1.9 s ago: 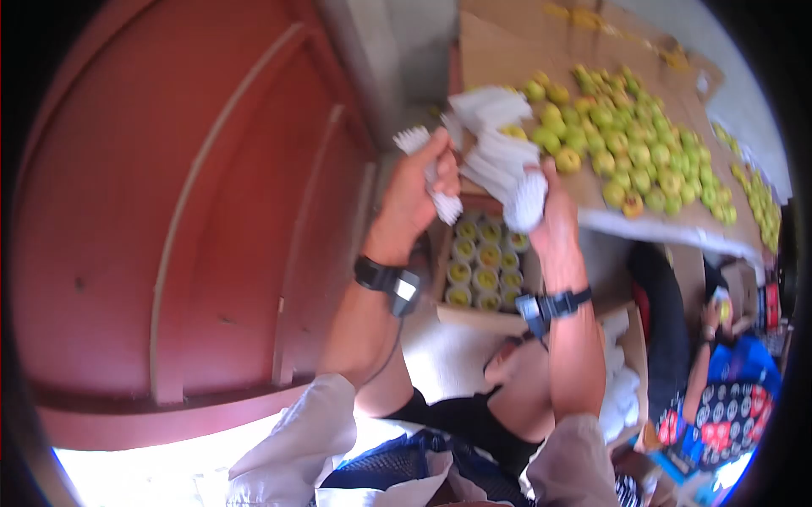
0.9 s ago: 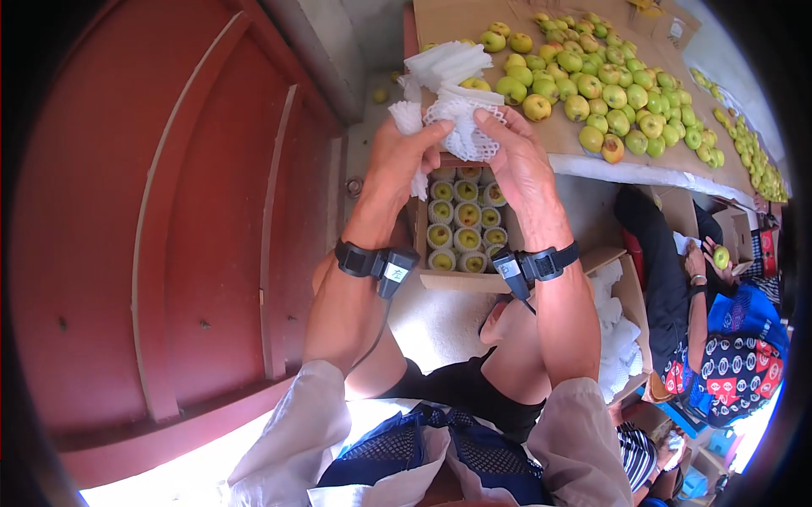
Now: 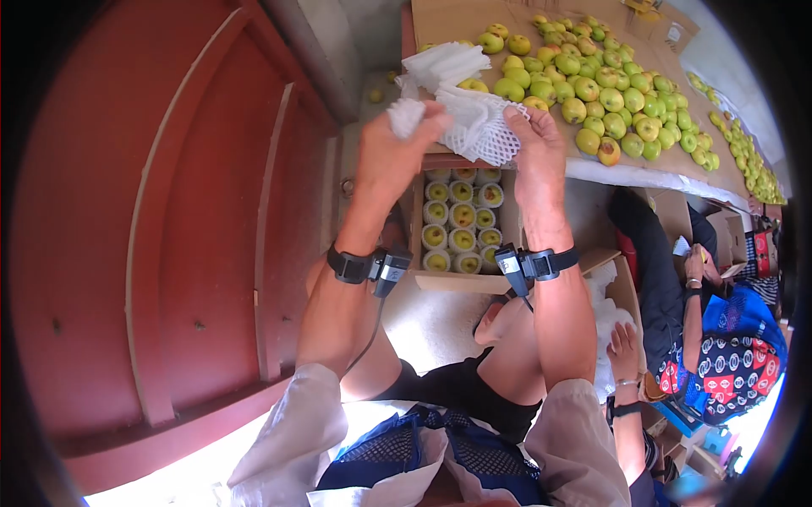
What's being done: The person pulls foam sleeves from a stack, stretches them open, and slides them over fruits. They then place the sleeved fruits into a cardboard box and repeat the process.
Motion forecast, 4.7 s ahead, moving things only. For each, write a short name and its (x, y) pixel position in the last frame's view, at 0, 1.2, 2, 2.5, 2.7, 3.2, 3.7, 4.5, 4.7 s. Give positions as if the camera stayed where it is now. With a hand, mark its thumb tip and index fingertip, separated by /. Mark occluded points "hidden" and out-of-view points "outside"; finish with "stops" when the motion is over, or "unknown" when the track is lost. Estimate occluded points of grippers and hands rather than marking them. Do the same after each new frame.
white foam net sleeve: (488, 134) (474, 179) (470, 144) (481, 151) (471, 149) (471, 144) (463, 157) (472, 144) (470, 144)
small bunch of flat white foam sleeves: (406, 120) (427, 150) (416, 136) (444, 137) (439, 138) (433, 135) (426, 135) (427, 153) (422, 154)
left hand: (445, 122)/(437, 118) (451, 158)/(450, 147) (456, 142)/(451, 136) (478, 145)/(470, 143) (469, 145)/(460, 142) (460, 133)/(459, 144) (457, 130)/(452, 136) (453, 123)/(452, 142) (449, 119)/(446, 141)
right hand: (511, 109)/(512, 108) (479, 166)/(479, 142) (481, 136)/(478, 129) (493, 134)/(508, 126) (481, 140)/(496, 128) (476, 141)/(486, 130) (470, 151)/(469, 136) (475, 165)/(465, 156) (477, 167)/(470, 159)

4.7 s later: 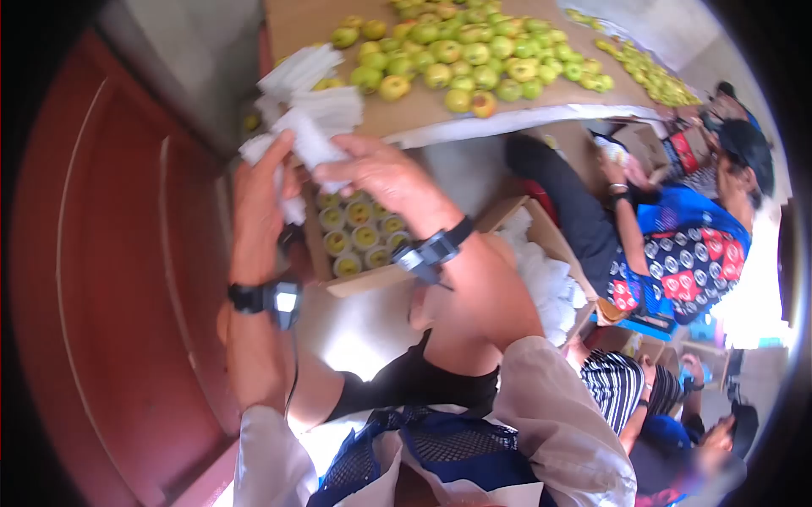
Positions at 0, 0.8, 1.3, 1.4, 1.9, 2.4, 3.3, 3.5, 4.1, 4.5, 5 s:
white foam net sleeve: (313, 148) (314, 143) (309, 160) (311, 162) (302, 165) (292, 159) (293, 169) (298, 173) (294, 223) (360, 285) hidden
small bunch of flat white foam sleeves: (273, 175) (275, 178) (286, 180) (292, 185) (288, 177) (282, 169) (285, 178) (291, 182) (271, 200) (356, 292) hidden
left hand: (289, 132)/(292, 154) (281, 147)/(299, 135) (287, 162)/(310, 135) (290, 161)/(311, 132) (289, 146)/(299, 126) (277, 130)/(293, 113) (274, 132)/(278, 137) (277, 133)/(281, 142) (221, 157)/(267, 177) (251, 198)/(274, 261) (241, 211)/(258, 289)
right hand: (321, 170)/(318, 164) (326, 141)/(313, 147) (320, 152)/(308, 163) (321, 156)/(311, 166) (309, 160)/(317, 148) (316, 186)/(312, 145) (313, 193)/(315, 150) (313, 190)/(316, 156) (320, 255)/(324, 241) (355, 341)/(344, 326) (351, 356)/(363, 362)

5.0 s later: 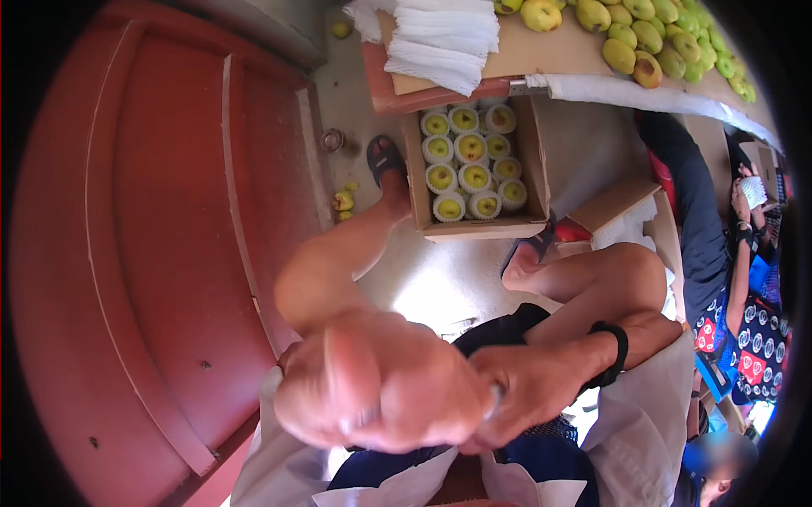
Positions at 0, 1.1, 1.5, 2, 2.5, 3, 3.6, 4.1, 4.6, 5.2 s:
white foam net sleeve: hidden (409, 79) outside outside outside outside outside outside hidden hidden
small bunch of flat white foam sleeves: hidden (395, 103) outside outside outside outside outside outside hidden hidden
left hand: (309, 312)/(352, 411) (310, 35)/(354, 39) (336, 64)/(355, 55) (440, 92)/(437, 89) (453, 96)/(450, 89) (451, 85)/(449, 77) (437, 85)/(435, 83) (437, 97)/(441, 97) (420, 125)/(417, 117) (441, 110)/(438, 103)
right hand: (460, 438)/(468, 427) (466, 105)/(462, 64) outside outside outside outside outside (613, 170)/(603, 150) (541, 306)/(542, 297) (505, 297)/(537, 270)

